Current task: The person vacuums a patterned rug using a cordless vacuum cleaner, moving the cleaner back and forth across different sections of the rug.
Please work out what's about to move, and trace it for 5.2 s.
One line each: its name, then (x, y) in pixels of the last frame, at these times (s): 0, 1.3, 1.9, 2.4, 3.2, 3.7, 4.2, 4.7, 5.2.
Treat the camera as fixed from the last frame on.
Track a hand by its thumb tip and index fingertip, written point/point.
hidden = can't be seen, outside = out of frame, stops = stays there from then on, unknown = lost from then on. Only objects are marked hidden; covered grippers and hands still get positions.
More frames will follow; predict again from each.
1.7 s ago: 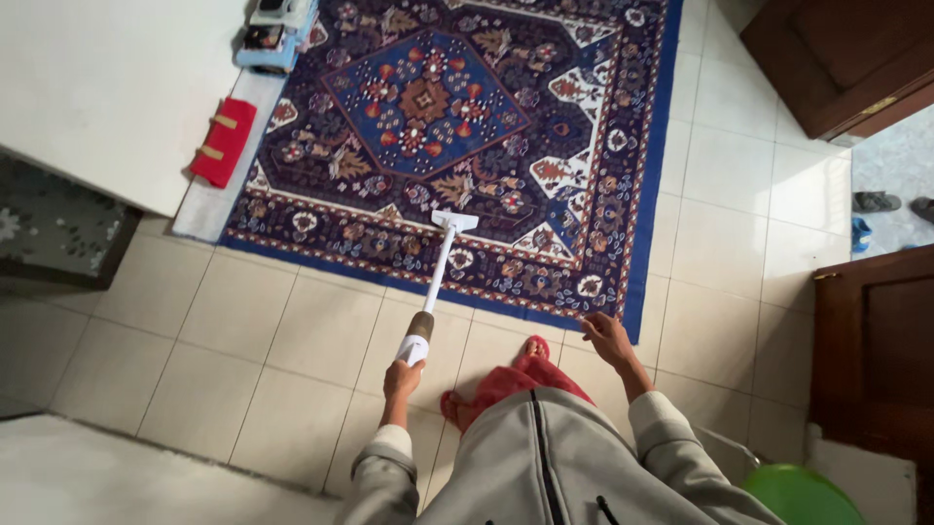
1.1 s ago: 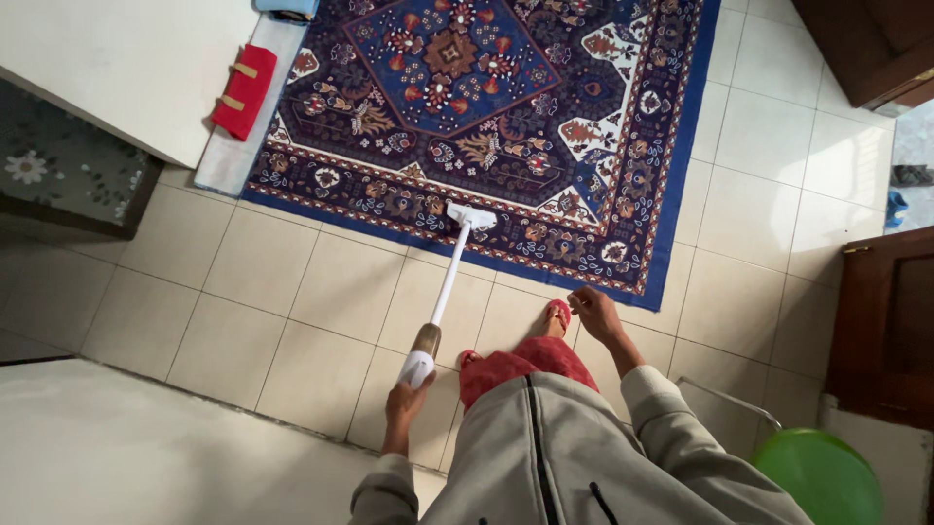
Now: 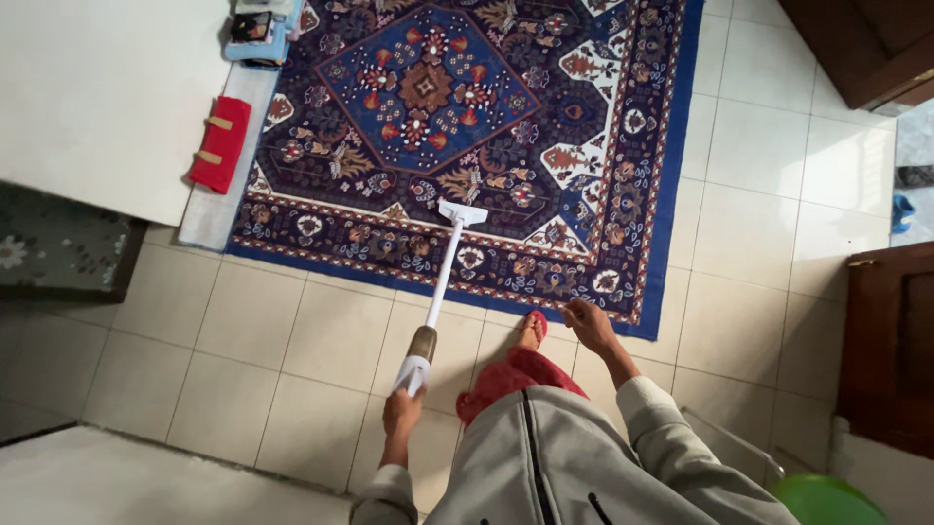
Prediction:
white cordless stick vacuum: (435, 308) (408, 256) (396, 306) (400, 274) (421, 178) (421, 185) (396, 230) (386, 244) (401, 190)
left hand: (429, 381)/(412, 395) (395, 317)/(379, 326) (379, 384)/(366, 386) (386, 349)/(374, 360) (414, 233)/(400, 248) (413, 237)/(398, 251) (387, 289)/(372, 305) (377, 312)/(363, 329) (395, 252)/(383, 269)
right hand: (562, 307)/(565, 311) (530, 305)/(537, 306) (511, 312)/(518, 311) (524, 287)/(531, 290) (573, 225)/(576, 229) (552, 246)/(555, 250) (523, 268)/(527, 271) (517, 260)/(518, 266) (537, 223)/(538, 233)

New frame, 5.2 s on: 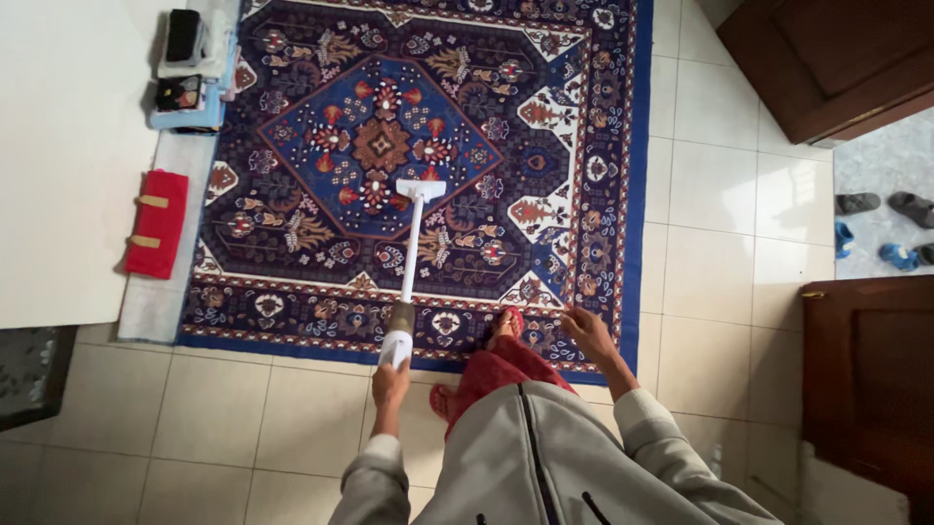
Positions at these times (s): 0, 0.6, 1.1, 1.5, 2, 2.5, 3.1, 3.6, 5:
white cordless stick vacuum: (409, 280) (417, 207) (425, 226) (430, 280) (430, 312) (432, 280) (434, 182) (436, 173) (428, 215)
left hand: (412, 351)/(397, 368) (419, 271)/(404, 284) (422, 280)/(402, 290) (430, 342)/(410, 356) (426, 390)/(412, 402) (432, 353)/(415, 369) (435, 242)/(417, 256) (436, 224)/(418, 239) (424, 282)/(407, 299)
right hand: (563, 315)/(562, 323) (594, 290)/(591, 297) (577, 297)/(577, 304) (570, 326)/(571, 334) (561, 331)/(561, 335) (566, 308)/(565, 314) (591, 266)/(589, 272) (585, 257)/(582, 263) (569, 250)/(567, 254)

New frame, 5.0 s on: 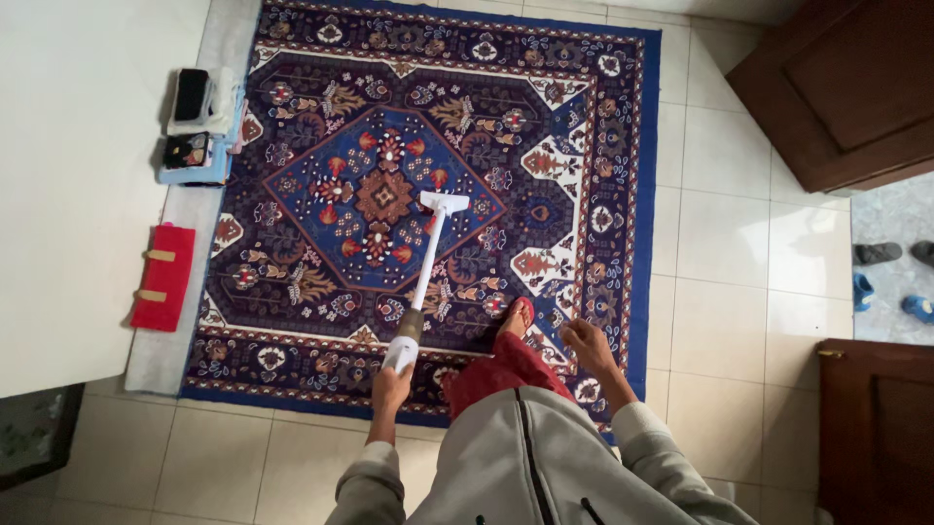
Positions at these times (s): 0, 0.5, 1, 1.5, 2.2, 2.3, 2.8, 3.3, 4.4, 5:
white cordless stick vacuum: (422, 287) (432, 210) (436, 216) (433, 277) (434, 234) (434, 218) (438, 150) (438, 132) (411, 231) (408, 185)
left hand: (417, 357)/(400, 372) (429, 270)/(407, 285) (434, 274)/(415, 292) (430, 343)/(414, 356) (433, 300)/(417, 317) (434, 282)/(418, 298) (436, 207)/(419, 225) (438, 182)/(420, 199) (405, 296)/(388, 294) (402, 250)/(385, 248)
right hand: (562, 327)/(561, 329) (582, 259)/(581, 264) (574, 247)/(573, 250) (575, 284)/(574, 288) (574, 259)/(574, 261) (576, 249)/(576, 253) (590, 206)/(590, 209) (592, 201)/(592, 203) (544, 232)/(547, 231) (533, 190)/(536, 198)

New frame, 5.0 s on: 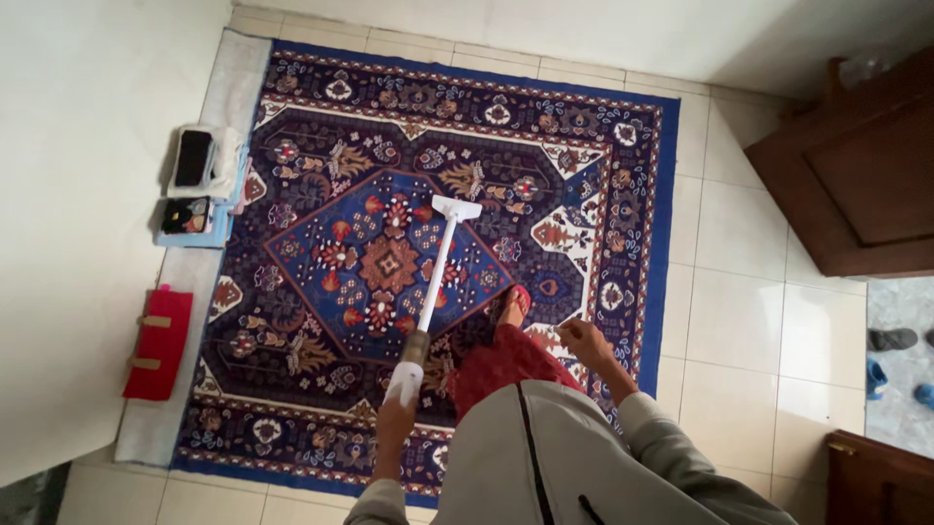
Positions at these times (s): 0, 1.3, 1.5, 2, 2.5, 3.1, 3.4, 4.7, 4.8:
white cordless stick vacuum: (428, 309) (441, 198) (435, 225) (428, 275) (423, 270) (445, 179) (446, 140) (400, 217) (395, 228)
left hand: (419, 386)/(400, 376) (439, 254)/(422, 266) (430, 285)/(413, 296) (422, 347)/(411, 344) (410, 346)/(394, 345) (442, 242)/(426, 257) (446, 197)/(431, 212) (391, 279)/(374, 291) (386, 291)/(370, 303)
right hand: (557, 328)/(559, 332) (568, 276)/(569, 277) (561, 288)/(562, 289) (550, 299)/(551, 301) (547, 293)/(549, 294) (586, 221)/(587, 224) (598, 214)/(598, 219) (537, 269)/(538, 272) (532, 274)/(533, 276)

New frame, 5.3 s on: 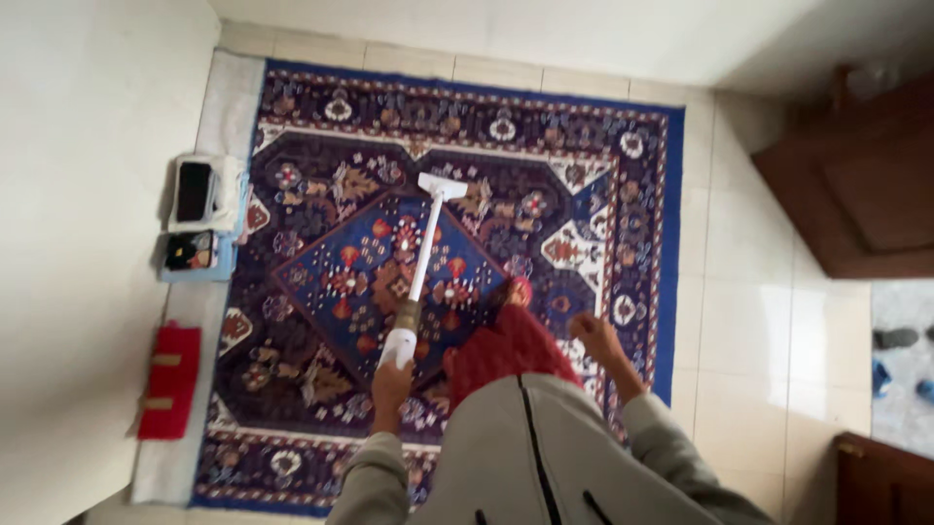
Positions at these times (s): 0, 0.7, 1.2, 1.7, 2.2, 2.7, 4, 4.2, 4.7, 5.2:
white cordless stick vacuum: (419, 277) (442, 169) (448, 134) (452, 168) (447, 235) (446, 279) (438, 211) (438, 213) (441, 278) (430, 353)
left hand: (414, 352)/(398, 356) (443, 234)/(427, 245) (447, 193)/(429, 207) (453, 225)/(432, 237) (443, 293)/(421, 299) (445, 345)/(425, 351) (443, 273)/(418, 282) (441, 273)/(418, 286) (443, 341)/(423, 353) (432, 429)/(412, 437)
right hand: (569, 320)/(570, 322) (609, 252)/(607, 254) (617, 246)/(615, 248) (611, 261)/(609, 263) (588, 302)/(585, 303) (580, 332)/(579, 334) (604, 314)/(601, 313) (597, 315)/(595, 319) (577, 343)/(583, 360) (575, 400)/(578, 404)

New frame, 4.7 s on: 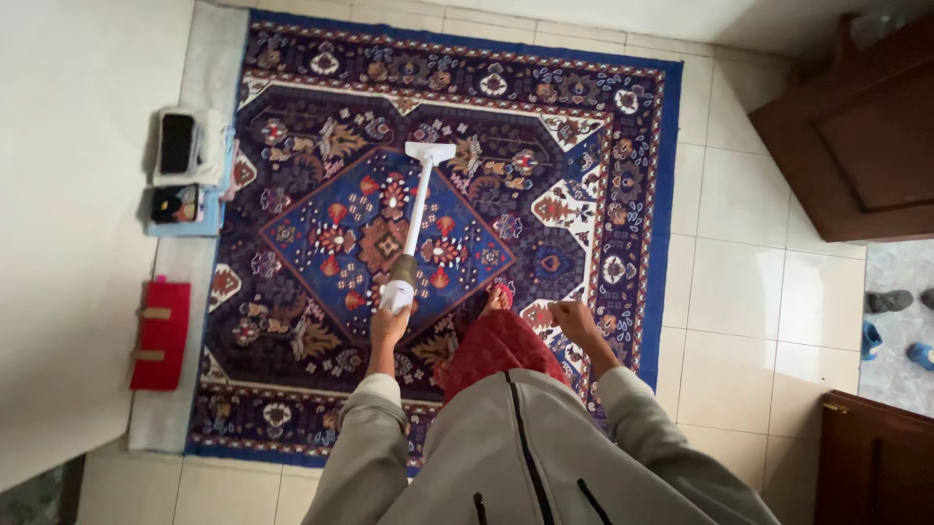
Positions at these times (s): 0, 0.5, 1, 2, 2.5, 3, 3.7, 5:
white cordless stick vacuum: (413, 235) (402, 310) (405, 331) (421, 279) (411, 319) (399, 395) (404, 408) (404, 389)
left hand: (414, 299)/(396, 311) (402, 384)/(384, 392) (405, 405)/(387, 416) (420, 339)/(400, 355) (411, 376)/(392, 387) (400, 461)/(378, 469) (405, 485)/(388, 493) (403, 449)/(381, 451)
right hand: (548, 302)/(554, 319) (546, 358)/(550, 363) (562, 373)/(564, 377) (564, 375)/(563, 378) (540, 427)/(543, 428) (528, 464)/(533, 464) (540, 464)/(544, 464) (545, 471)/(551, 473)

